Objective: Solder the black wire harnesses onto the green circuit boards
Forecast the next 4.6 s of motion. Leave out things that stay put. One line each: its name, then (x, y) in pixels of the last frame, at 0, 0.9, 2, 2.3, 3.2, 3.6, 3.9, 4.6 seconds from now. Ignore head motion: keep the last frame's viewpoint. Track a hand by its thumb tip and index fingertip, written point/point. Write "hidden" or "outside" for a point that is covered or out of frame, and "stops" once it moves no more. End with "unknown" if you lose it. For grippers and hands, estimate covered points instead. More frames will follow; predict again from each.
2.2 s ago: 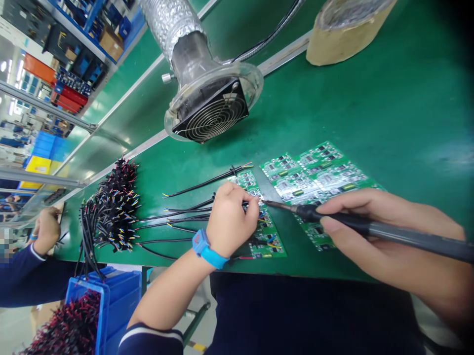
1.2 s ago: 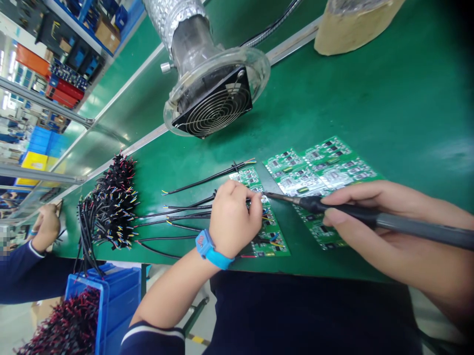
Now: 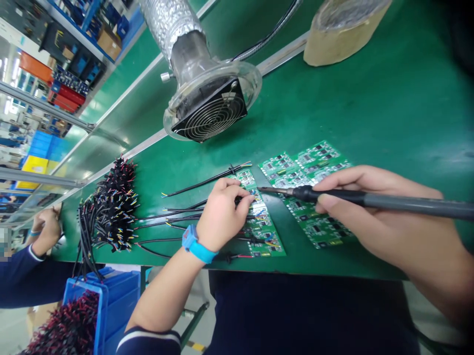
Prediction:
soldering iron: (363, 199) (355, 201) (388, 186) (407, 164) (359, 188) (351, 188) (347, 187) (343, 188)
black wire harness with yellow tips: (207, 181) (207, 181) (206, 183) (194, 188) (200, 189) stops
black wire harness with yellow tips: (201, 204) (202, 203) (176, 212) stops
left hand: (251, 197)/(252, 198) (251, 194)/(255, 195) (242, 175)/(236, 171) (241, 166)/(242, 166) (245, 176)/(243, 181) stops
right hand: (320, 191)/(317, 191) (311, 194)/(309, 191) (353, 180)/(355, 171) (363, 157)/(364, 150) (309, 182)/(307, 180) (305, 182)/(304, 179) stops

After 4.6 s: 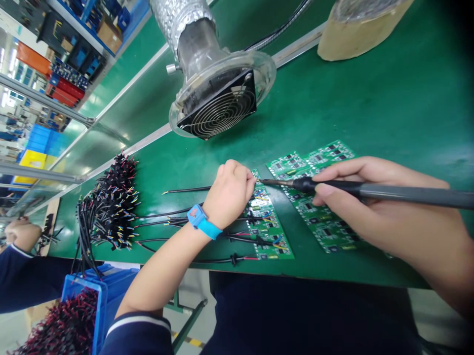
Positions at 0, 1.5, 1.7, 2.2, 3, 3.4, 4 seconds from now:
soldering iron: (363, 190) (358, 186) (364, 182) (358, 185) (356, 180) (352, 181) (370, 172)
right hand: (319, 184)/(317, 180) (316, 181)/(310, 176) (323, 176)/(318, 173) (316, 179)/(310, 178) (314, 178)/(308, 169) (307, 178)/(303, 169) (330, 166)/(328, 162)

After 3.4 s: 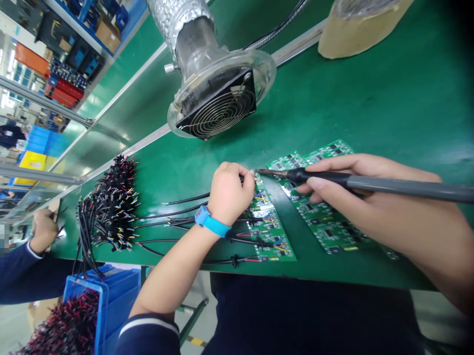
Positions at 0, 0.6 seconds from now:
soldering iron: (354, 182) (374, 173)
right hand: (308, 179)/(304, 170) (332, 167)/(330, 162)

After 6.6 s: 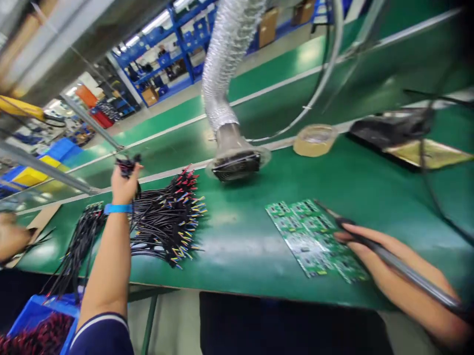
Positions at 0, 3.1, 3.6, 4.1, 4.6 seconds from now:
soldering iron: (385, 254) hidden hidden (399, 294) (403, 310)
black wire harness with red tips: hidden (243, 247) (243, 248) (236, 243) (262, 259)
black wire harness with red tips: hidden (226, 213) (226, 213) (226, 213) (233, 219)
left hand: (141, 164)/(136, 166) (308, 275)/(308, 285) (308, 275)/(304, 285) (304, 261)/(296, 262) (291, 239)/(285, 240)

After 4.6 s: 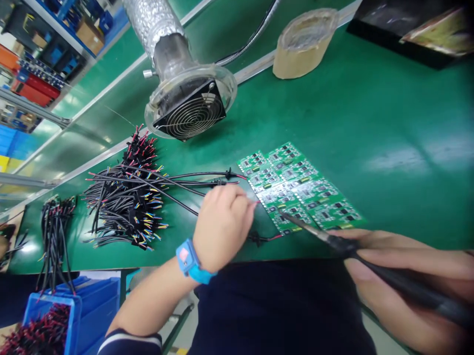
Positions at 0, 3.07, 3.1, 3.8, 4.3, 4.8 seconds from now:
soldering iron: (378, 268) (361, 252) (358, 250) (352, 237) (339, 232) (340, 230)
left hand: (256, 202)/(250, 203) (234, 183)/(228, 186) (235, 183)/(229, 186) (249, 195)/(249, 198) stops
right hand: (343, 261)/(348, 257) (317, 238)/(332, 239) (317, 238)/(332, 239) (309, 224)/(319, 219) (303, 220)/(308, 213) (305, 220)/(312, 211)

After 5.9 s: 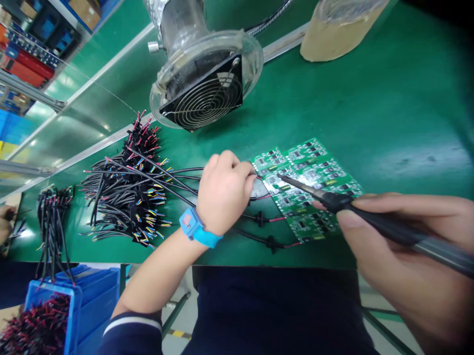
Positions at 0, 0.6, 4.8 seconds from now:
soldering iron: (385, 225) (361, 217) (449, 237)
black wire harness with red tips: (197, 169) (195, 179) hidden
left hand: (256, 177)/(252, 176) (253, 177)/(248, 186) (233, 202)/(235, 170)
right hand: (335, 211)/(351, 207) (308, 198)/(319, 194) (375, 219)/(388, 218)

